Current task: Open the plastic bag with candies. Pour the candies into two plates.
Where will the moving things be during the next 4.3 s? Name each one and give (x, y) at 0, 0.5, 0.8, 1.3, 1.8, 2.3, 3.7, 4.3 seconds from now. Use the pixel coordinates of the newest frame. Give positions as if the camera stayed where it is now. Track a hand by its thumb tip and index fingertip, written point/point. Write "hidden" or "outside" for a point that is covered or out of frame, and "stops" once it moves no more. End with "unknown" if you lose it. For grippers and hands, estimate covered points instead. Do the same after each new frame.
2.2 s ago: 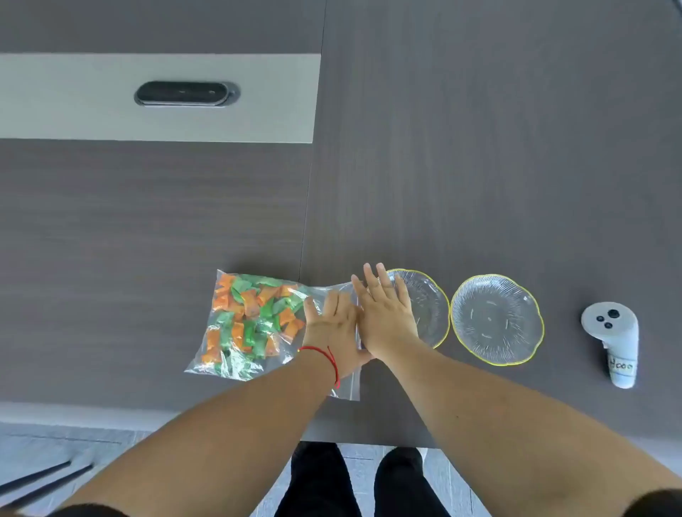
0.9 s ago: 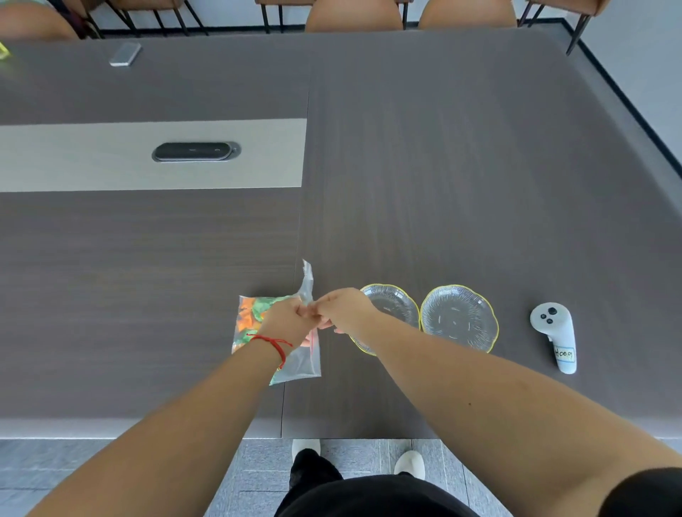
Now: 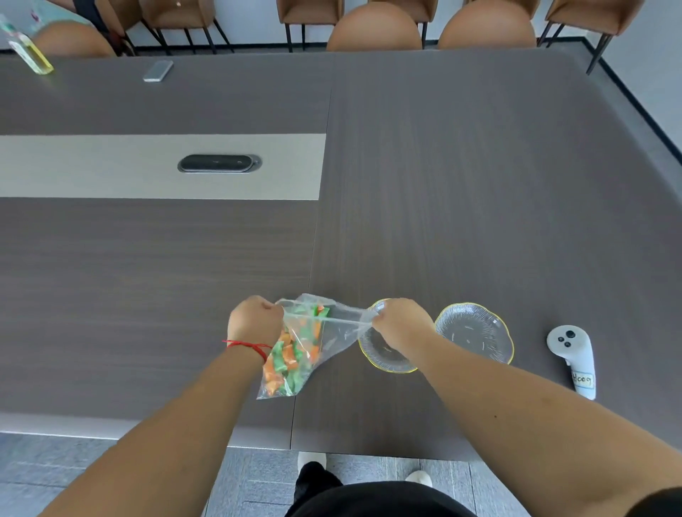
clear plastic candy bag: (307, 341) (306, 334) (310, 309) (343, 308) (350, 315) (356, 314) (351, 304) (344, 298)
left hand: (277, 310)/(277, 328) (309, 284)/(314, 294) (309, 356)/(299, 338) (253, 332)/(260, 330) (268, 277)/(272, 278) (282, 270)/(289, 269) (272, 260)/(279, 257) (264, 249)/(272, 247)
right hand: (386, 325)/(383, 334) (322, 329)/(331, 325) (297, 273)/(304, 299) (388, 244)/(384, 253) (427, 300)/(425, 305) (430, 305)/(427, 311) (421, 296)/(420, 309) (415, 292)/(418, 306)

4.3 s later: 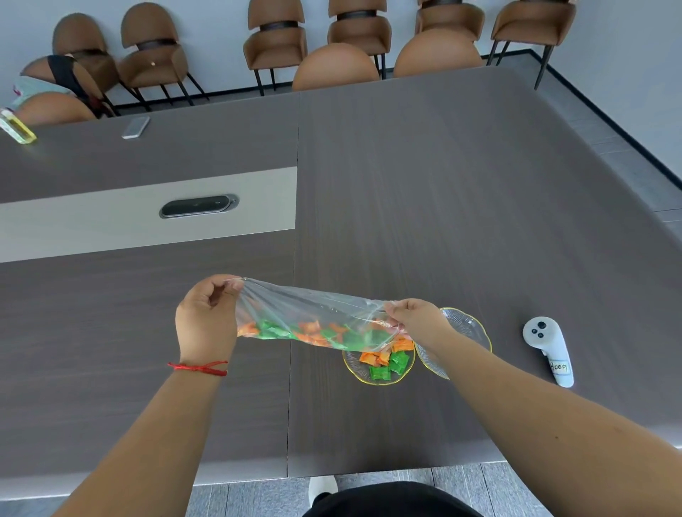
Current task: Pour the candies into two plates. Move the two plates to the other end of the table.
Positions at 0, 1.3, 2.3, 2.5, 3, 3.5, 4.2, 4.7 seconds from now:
clear plastic candy bag: (315, 318) (395, 306) (424, 294) (427, 289) (435, 284) (423, 274) (388, 266) (389, 276)
left hand: (233, 282)/(240, 279) (346, 255)/(352, 254) (433, 233)/(432, 234) (444, 226)/(444, 228) (486, 218)/(487, 222) (444, 216)/(442, 218) (358, 302)/(346, 276) (341, 340)/(343, 355)
right hand: (385, 304)/(389, 316) (482, 309)/(480, 320) (505, 328)/(501, 336) (504, 326)/(498, 336) (518, 327)/(514, 335) (517, 308)/(522, 310) (471, 287)/(468, 280) (474, 316)/(470, 318)

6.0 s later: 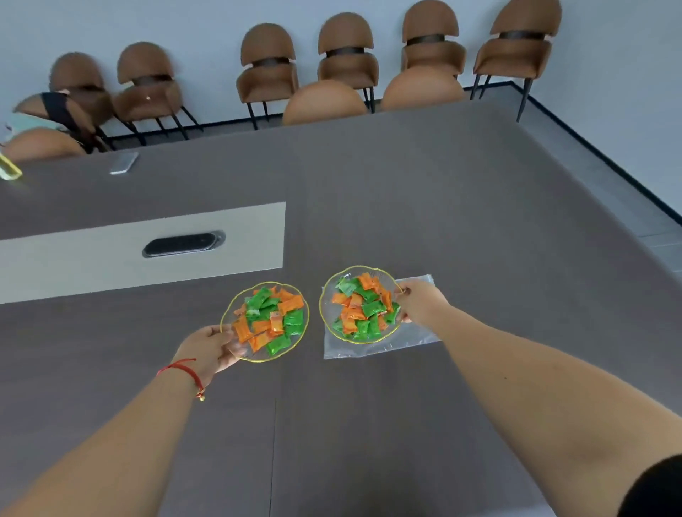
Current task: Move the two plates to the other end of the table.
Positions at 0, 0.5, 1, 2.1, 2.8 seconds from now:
gold-rimmed glass plate: (265, 322) (185, 251) (196, 208) (238, 227) (237, 226)
gold-rimmed glass plate: (361, 305) (285, 228) (270, 196) (281, 219) (281, 219)
left hand: (230, 336)/(233, 331) (170, 272)/(171, 268) (187, 231)/(187, 229) (221, 238)/(228, 243) (219, 237)/(222, 245)
right hand: (399, 295)/(393, 305) (332, 230)/(326, 234) (309, 202)/(305, 205) (313, 223)/(307, 232) (311, 224)/(306, 227)

